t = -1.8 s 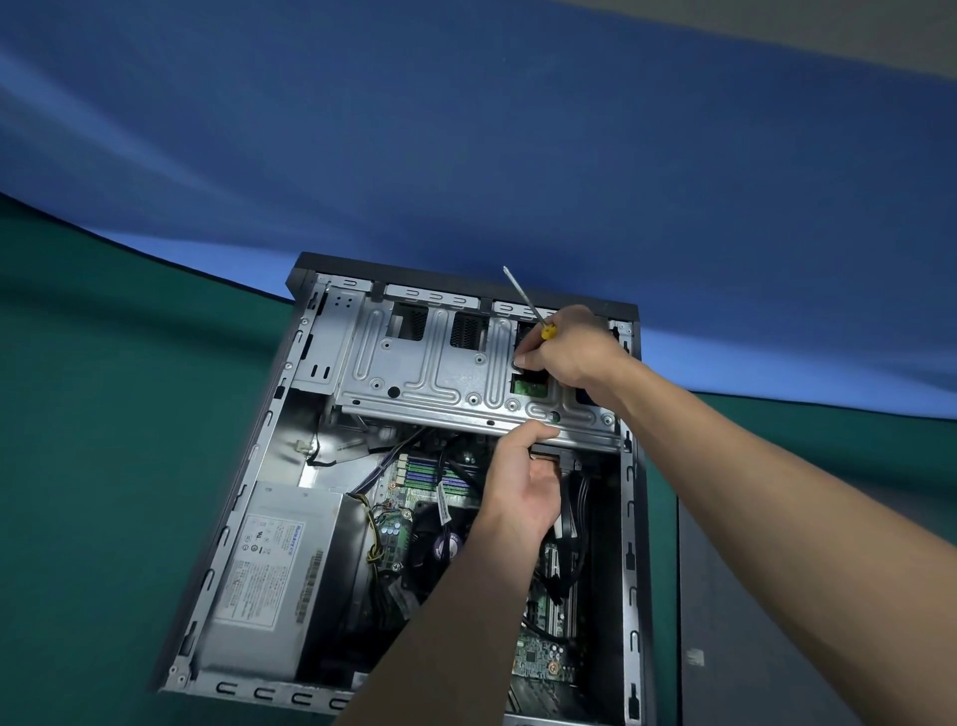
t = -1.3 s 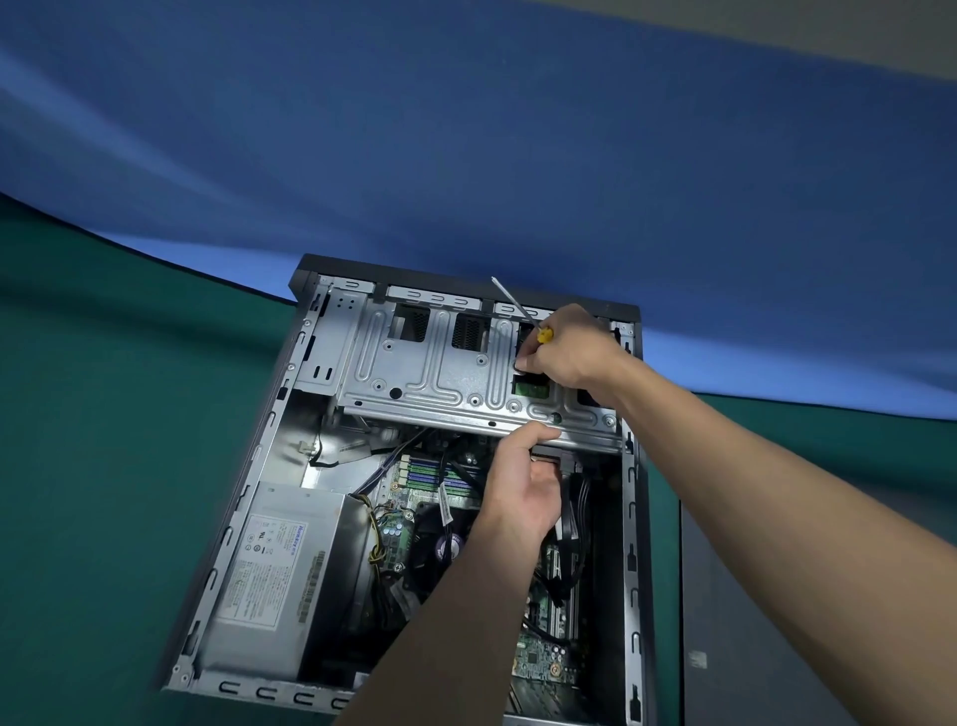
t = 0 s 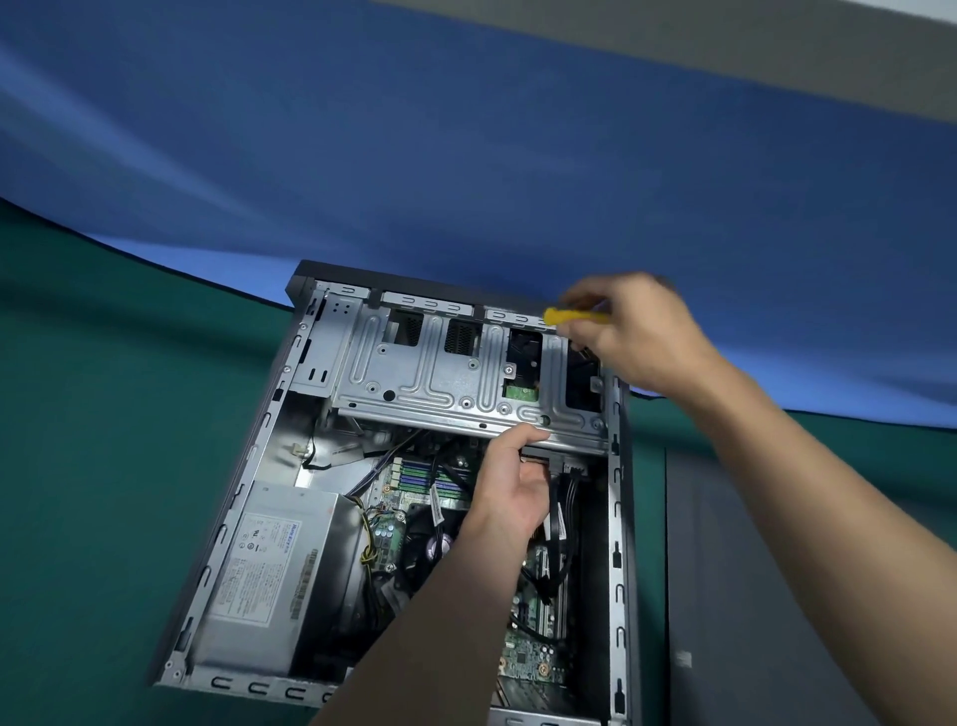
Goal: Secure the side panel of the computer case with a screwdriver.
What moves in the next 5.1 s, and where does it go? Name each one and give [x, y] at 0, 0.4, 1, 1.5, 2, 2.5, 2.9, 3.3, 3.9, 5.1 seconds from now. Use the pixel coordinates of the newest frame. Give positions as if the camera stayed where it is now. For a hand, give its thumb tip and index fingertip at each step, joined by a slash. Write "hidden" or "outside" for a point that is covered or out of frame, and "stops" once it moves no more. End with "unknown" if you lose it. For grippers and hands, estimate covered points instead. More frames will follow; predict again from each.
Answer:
yellow-handled screwdriver: [565, 316] [552, 333] [539, 341] [512, 339] [506, 347] [510, 347] [519, 327] [516, 340] [513, 333] [513, 347]
right hand: [556, 322]/[555, 310] [550, 319]/[557, 326] [536, 328]/[547, 335] [520, 305]/[536, 305] [514, 292]/[515, 296] [504, 306]/[533, 264] [530, 306]/[531, 282] [532, 300]/[534, 300] [522, 299]/[536, 302] [530, 300]/[526, 312]

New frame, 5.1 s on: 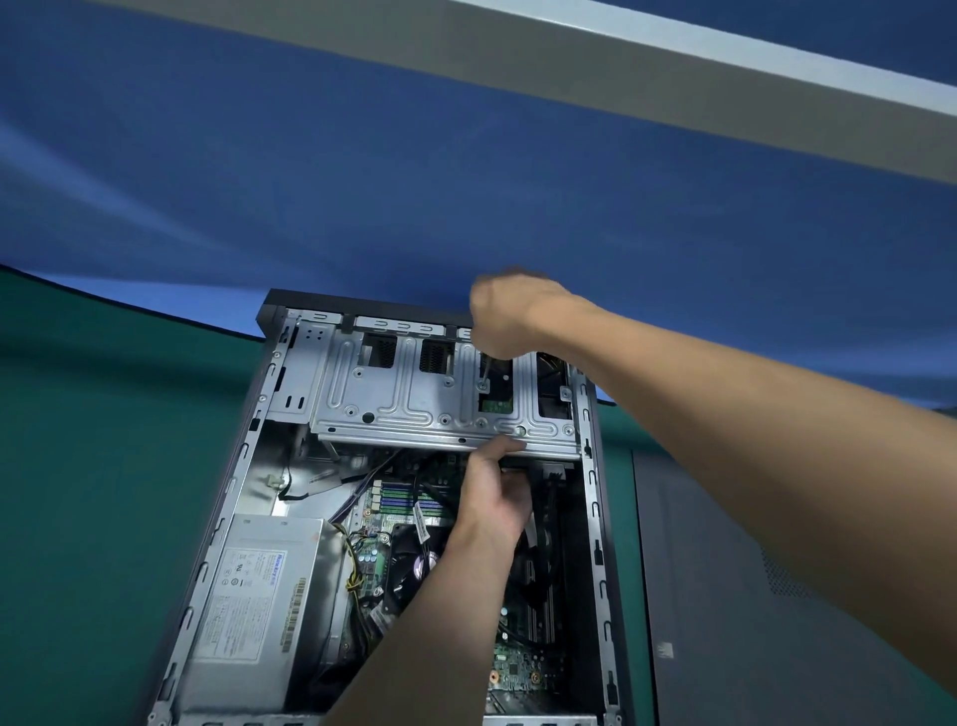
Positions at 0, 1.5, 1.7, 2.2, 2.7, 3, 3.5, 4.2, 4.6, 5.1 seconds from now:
yellow-handled screwdriver: [489, 362] [610, 483] [605, 484] [650, 448] [583, 402] [571, 405] [556, 413] [636, 383] [613, 392] [607, 390]
small silver screw: hidden hidden hidden [619, 463] [567, 429] stops
right hand: [502, 318]/[500, 329] [598, 489]/[600, 493] [606, 494]/[603, 499] [630, 457]/[624, 461] [579, 424]/[572, 426] [586, 414]/[573, 419] [589, 416]/[577, 415] [626, 363]/[641, 369] [604, 372]/[617, 379] [596, 375]/[610, 382]

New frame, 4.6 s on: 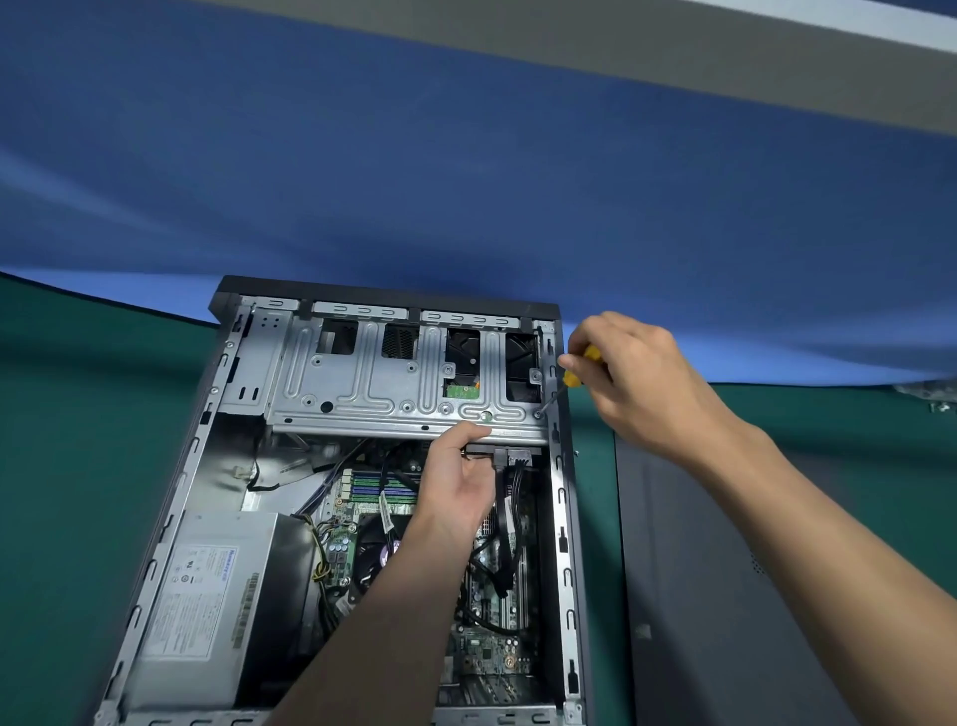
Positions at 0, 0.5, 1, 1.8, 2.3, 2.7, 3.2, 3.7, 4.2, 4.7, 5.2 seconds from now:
yellow-handled screwdriver: [574, 374] [566, 372] [560, 372] [552, 380] [561, 375] [562, 386] [558, 388] [565, 386] [556, 386] [558, 383] [541, 399]
right hand: [564, 354]/[579, 361] [555, 357]/[569, 364] [554, 361]/[557, 368] [533, 334]/[583, 347] [546, 364]/[580, 348] [574, 355]/[583, 356] [568, 336]/[588, 349] [550, 342]/[592, 347] [561, 356]/[575, 352] [565, 341]/[589, 351] [559, 365]/[568, 368]

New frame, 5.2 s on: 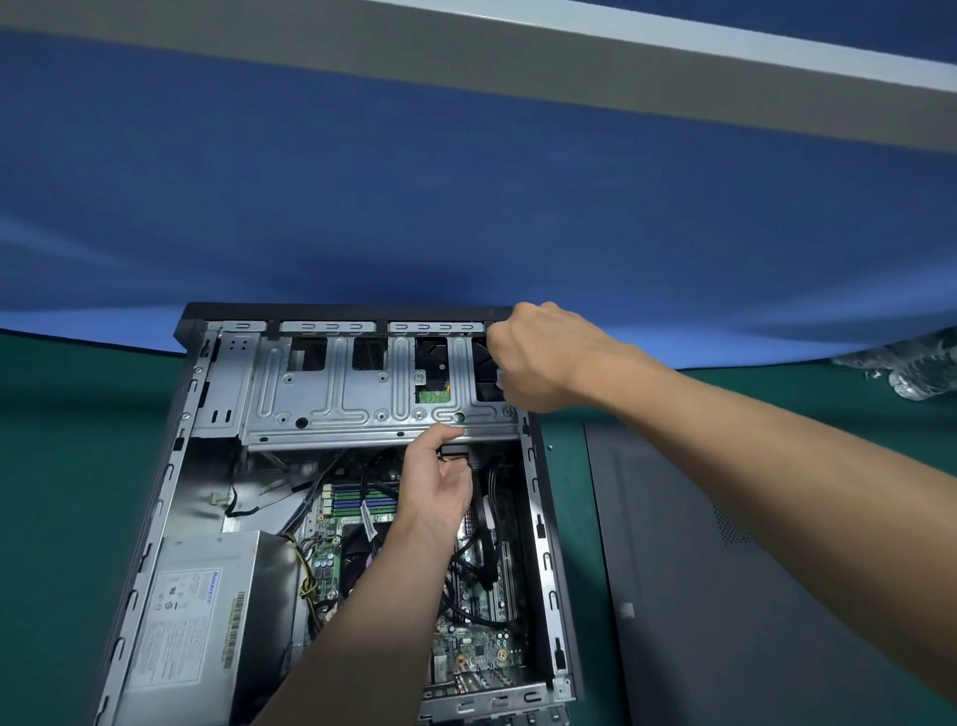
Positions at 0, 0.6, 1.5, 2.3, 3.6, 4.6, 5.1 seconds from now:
yellow-handled screwdriver: [504, 392] [543, 488] [585, 588] [564, 632] [564, 632] [564, 632] hidden
dark gray side panel: [745, 581] [745, 581] [745, 581] [741, 583] [714, 539] [366, 550] [352, 558]
small silver screw: [505, 412] [508, 414] [529, 433] hidden hidden hidden hidden
left hand: [472, 433]/[469, 420] [475, 430]/[473, 423] [602, 575]/[566, 511] [608, 609]/[594, 601] [567, 647]/[582, 610] [150, 658]/[125, 624] [204, 633]/[153, 563]
right hand: [520, 360]/[527, 362] [524, 362]/[532, 358] [593, 606]/[595, 617] [695, 709]/[693, 713] outside outside/[439, 681] [433, 717]/outside

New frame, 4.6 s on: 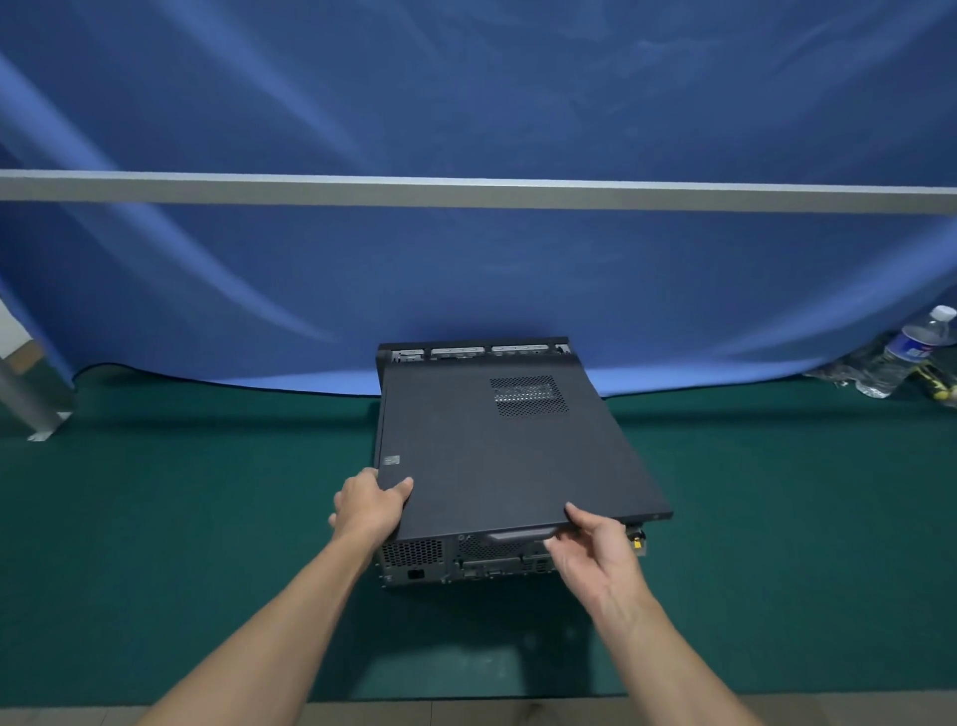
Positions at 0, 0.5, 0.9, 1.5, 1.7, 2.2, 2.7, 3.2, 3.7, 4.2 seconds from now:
left hand: [405, 476]/[379, 477] [426, 474]/[393, 445] [434, 435]/[398, 414] [432, 399]/[393, 379] [432, 402]/[395, 383] [435, 393]/[397, 373] [435, 394]/[402, 374] [419, 457]/[387, 437] [435, 527]/[374, 496] [436, 516]/[362, 485]
right hand: [555, 512]/[560, 490] [562, 490]/[570, 525] [552, 421]/[567, 400] [534, 390]/[564, 369] [538, 394]/[566, 375] [538, 387]/[561, 369] [535, 394]/[552, 370] [580, 460]/[606, 437] [589, 519]/[641, 476] [588, 512]/[638, 485]

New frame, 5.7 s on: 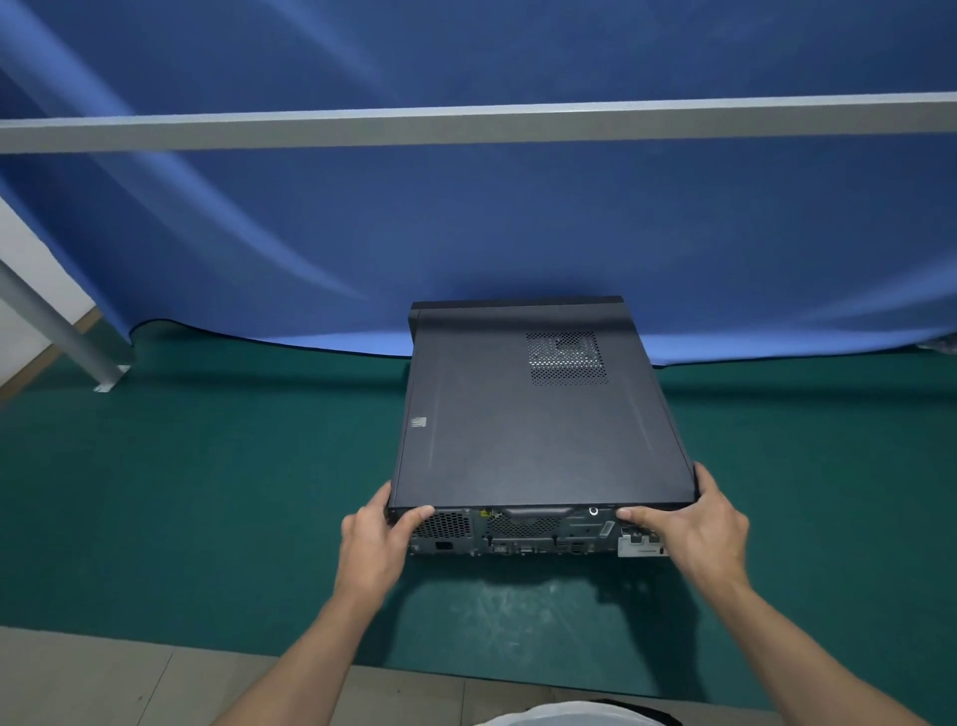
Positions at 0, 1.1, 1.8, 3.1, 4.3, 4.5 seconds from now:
left hand: [426, 500]/[400, 478] [429, 501]/[402, 487] [430, 501]/[409, 492] [491, 522]/[503, 460] [455, 549]/[485, 483] [455, 526]/[496, 468]
right hand: [617, 506]/[691, 463] [652, 514]/[670, 468] [683, 505]/[682, 475] [601, 527]/[591, 541] [529, 486]/[544, 492] [533, 491]/[546, 498]

